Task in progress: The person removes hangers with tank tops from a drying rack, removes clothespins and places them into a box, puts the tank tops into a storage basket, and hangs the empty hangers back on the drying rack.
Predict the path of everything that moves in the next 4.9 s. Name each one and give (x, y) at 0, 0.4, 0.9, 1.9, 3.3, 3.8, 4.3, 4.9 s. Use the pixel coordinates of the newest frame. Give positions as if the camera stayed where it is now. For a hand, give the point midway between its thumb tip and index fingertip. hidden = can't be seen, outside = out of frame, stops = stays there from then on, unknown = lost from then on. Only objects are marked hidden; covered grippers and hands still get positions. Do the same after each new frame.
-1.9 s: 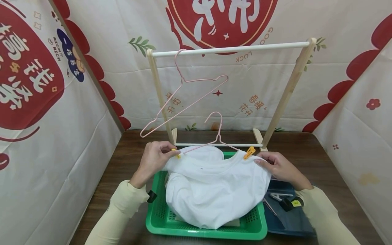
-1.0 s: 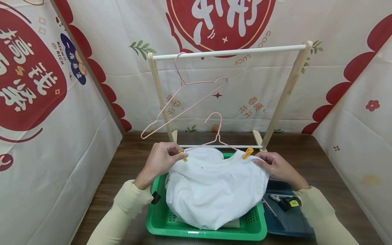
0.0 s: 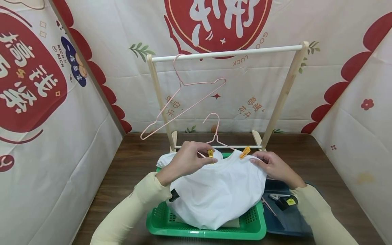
yellow clothespin: (211, 155) (230, 161) (255, 176) (274, 191) (276, 195) (268, 224) stops
white tank top: (215, 190) (215, 191) (216, 196) (210, 182) (210, 179) (210, 179) (217, 196) (216, 191)
left hand: (222, 158) (242, 165) (266, 180) (285, 196) (285, 199) (279, 194) (271, 183) (251, 168)

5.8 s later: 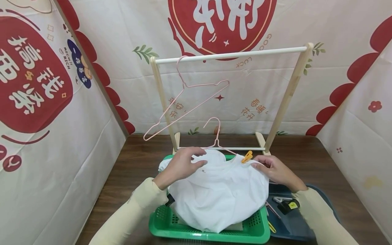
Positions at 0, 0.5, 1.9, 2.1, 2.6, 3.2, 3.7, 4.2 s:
left hand: (213, 158) (194, 155) (187, 160) stops
right hand: (258, 166) (259, 166) (257, 163) (257, 162) (257, 160) (256, 156) (254, 155) (253, 158)

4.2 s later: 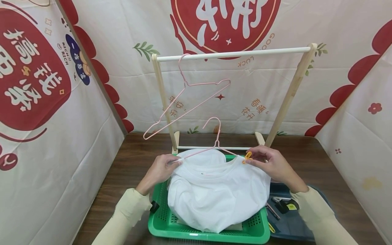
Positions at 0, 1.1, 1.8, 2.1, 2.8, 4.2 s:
orange clothespin: (247, 158) (245, 160) (246, 160) (251, 156) (272, 154) (281, 192)
right hand: (254, 159) (253, 161) (254, 159) (259, 157) (278, 154) (285, 190)

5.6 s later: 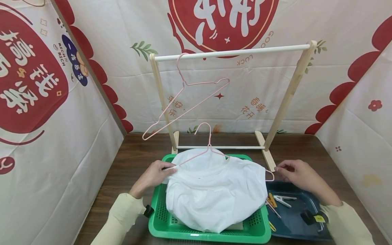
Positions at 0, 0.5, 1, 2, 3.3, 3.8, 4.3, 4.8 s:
pink wire hanger: (209, 155) (210, 155) (210, 156) (212, 159) (226, 161) (231, 159) (234, 156) (235, 154)
right hand: (281, 172) (260, 159) (236, 153) (226, 160) (239, 161) (243, 159) (247, 155) (250, 153)

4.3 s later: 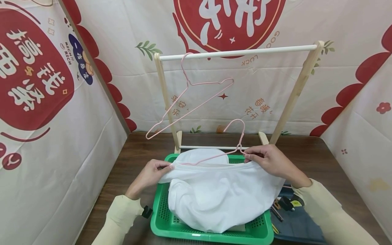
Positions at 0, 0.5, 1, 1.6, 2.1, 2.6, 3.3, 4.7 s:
pink wire hanger: (237, 157) (238, 155) (242, 147) (241, 142) (240, 139) (243, 132) (252, 123) (275, 117)
white tank top: (221, 193) (221, 193) (220, 193) (218, 193) (216, 193) (214, 193) (209, 194) (206, 194)
left hand: (181, 168) (181, 168) (182, 171) (183, 181) (182, 182) (182, 182) (179, 185) (179, 177)
right hand: (251, 156) (253, 154) (256, 149) (254, 147) (253, 144) (256, 140) (263, 131) (280, 110)

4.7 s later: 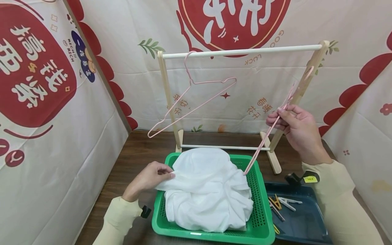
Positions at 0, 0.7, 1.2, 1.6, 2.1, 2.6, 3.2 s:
pink wire hanger: (279, 117) (282, 106) (283, 101) (283, 99) (282, 100) (279, 103) (275, 105)
left hand: (181, 176) (179, 172) (171, 170) (167, 170) (165, 170) (169, 171) (172, 172)
right hand: (283, 110) (287, 92) (286, 83) (287, 79) (285, 82) (282, 87) (279, 89)

